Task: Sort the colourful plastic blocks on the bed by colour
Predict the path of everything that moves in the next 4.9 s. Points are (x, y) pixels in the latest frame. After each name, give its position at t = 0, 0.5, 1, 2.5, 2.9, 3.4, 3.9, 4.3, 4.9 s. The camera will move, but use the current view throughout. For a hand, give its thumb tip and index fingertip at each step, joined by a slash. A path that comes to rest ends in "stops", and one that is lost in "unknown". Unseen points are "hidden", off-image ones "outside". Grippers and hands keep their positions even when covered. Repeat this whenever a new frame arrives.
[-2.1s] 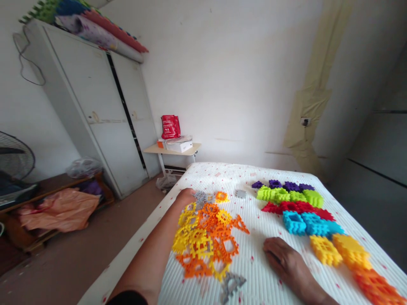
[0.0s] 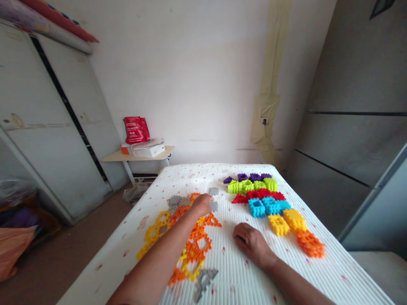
grey solid square block: (214, 206) (213, 201) (215, 190) (212, 190) (212, 190) (212, 190) (212, 190) (212, 190) hidden
grey solid square block: hidden hidden hidden (174, 201) (175, 199) (174, 201) (168, 202) (175, 194) (215, 187)
left hand: (209, 210)/(215, 203) (207, 206)/(216, 200) (210, 193)/(217, 189) (169, 208)/(170, 203) (173, 201)/(174, 196) (172, 208)/(173, 201) (169, 203)/(167, 200) (174, 201)/(173, 194) (212, 194)/(212, 186)

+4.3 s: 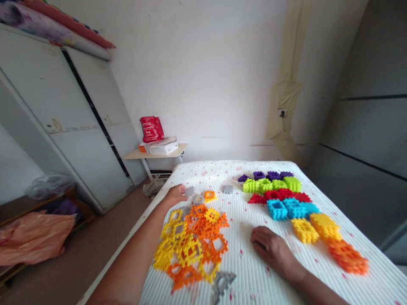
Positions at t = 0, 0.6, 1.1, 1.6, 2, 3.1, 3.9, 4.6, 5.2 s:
grey solid square block: (189, 191) (229, 186) stops
grey square frame block: (190, 191) (190, 191) (190, 191) (190, 191) (190, 191) (193, 184) (226, 201) stops
left hand: (188, 199)/(188, 192) (227, 192)/(226, 184) (228, 190)/(226, 187) (227, 190)/(227, 183) (186, 192)/(187, 190) (189, 184)/(193, 182) (221, 207)/(224, 202) (221, 202)/(225, 197) (198, 207)/(202, 199)

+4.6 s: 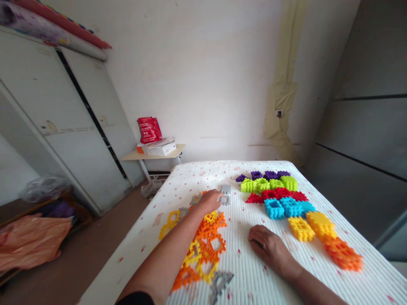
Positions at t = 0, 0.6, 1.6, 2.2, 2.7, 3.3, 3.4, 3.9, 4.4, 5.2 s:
grey square lattice block: (195, 199) (199, 198) (226, 197) stops
left hand: (218, 202)/(223, 197) (195, 207)/(200, 199) (221, 204)/(226, 195) (223, 205)/(227, 197) (223, 205)/(227, 196) (223, 205)/(227, 195) (223, 205)/(227, 195) (192, 194)/(195, 187) (160, 215)/(162, 213) (159, 216)/(163, 214)
right hand: (253, 239)/(253, 247) (253, 240)/(253, 247) (255, 240)/(254, 247) (254, 240)/(253, 247) (254, 240)/(253, 248) (254, 240)/(253, 248) (254, 240)/(253, 247) (254, 240)/(253, 247) (214, 227)/(211, 232) (196, 215)/(196, 218)

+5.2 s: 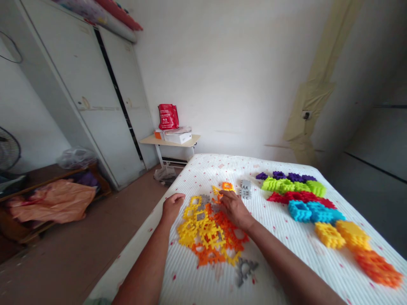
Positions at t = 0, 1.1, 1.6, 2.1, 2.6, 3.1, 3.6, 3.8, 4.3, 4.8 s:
grey square lattice block: (217, 200) (240, 213) (246, 192) (245, 193) (245, 191) (245, 191) (245, 191) (245, 191) hidden hidden
grey square lattice block: (216, 205) (216, 205) (216, 205) (216, 205) (216, 205) (216, 206) (213, 192) (236, 188) (244, 191) (244, 192)
left hand: (183, 199)/(185, 197) (184, 199)/(185, 197) (183, 199)/(184, 197) (184, 199)/(185, 198) (211, 209)/(213, 203) (213, 211)/(217, 206) (209, 197)/(216, 190) (230, 193)/(236, 186) (238, 194)/(245, 186) (237, 195)/(244, 187)
right hand: (221, 203)/(219, 206) (249, 220)/(244, 209) (252, 196)/(247, 194) (251, 197)/(245, 194) (260, 234)/(256, 239) (260, 233)/(262, 240) stops

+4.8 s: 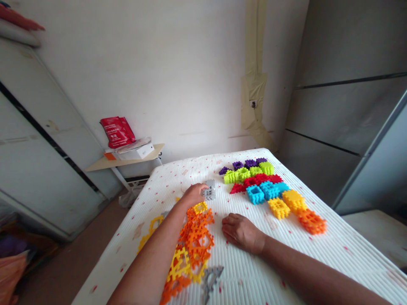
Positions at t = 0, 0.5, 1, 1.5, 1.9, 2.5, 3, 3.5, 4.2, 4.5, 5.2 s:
grey square lattice block: (166, 218) (166, 218) (166, 218) (166, 218) (165, 217) (171, 205) (194, 214) (193, 214) (197, 196) (209, 191) (209, 192)
left hand: (202, 199)/(209, 188) (203, 199)/(209, 189) (198, 195)/(203, 183) (152, 218)/(155, 215) (167, 219)/(167, 214) (172, 203)/(171, 200) (189, 213)/(192, 204) (187, 222)/(195, 208) (193, 205)/(199, 190) (203, 199)/(208, 185) (204, 198)/(209, 184)

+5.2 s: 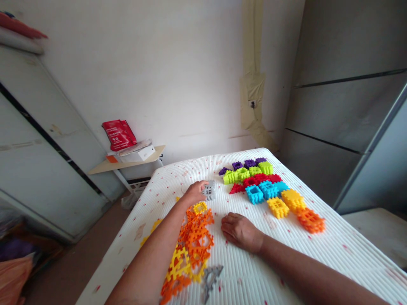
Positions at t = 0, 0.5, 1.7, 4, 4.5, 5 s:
yellow square lattice block: (200, 208) (200, 208) (198, 209) (267, 201) (277, 204) (276, 204)
left hand: (204, 199)/(209, 185) (204, 199)/(209, 185) (134, 227)/(133, 223) unknown
right hand: (222, 231)/(227, 237) (223, 231)/(228, 237) (203, 211)/(201, 208) (267, 208)/(270, 203) (278, 208)/(282, 206) (279, 209)/(282, 207)

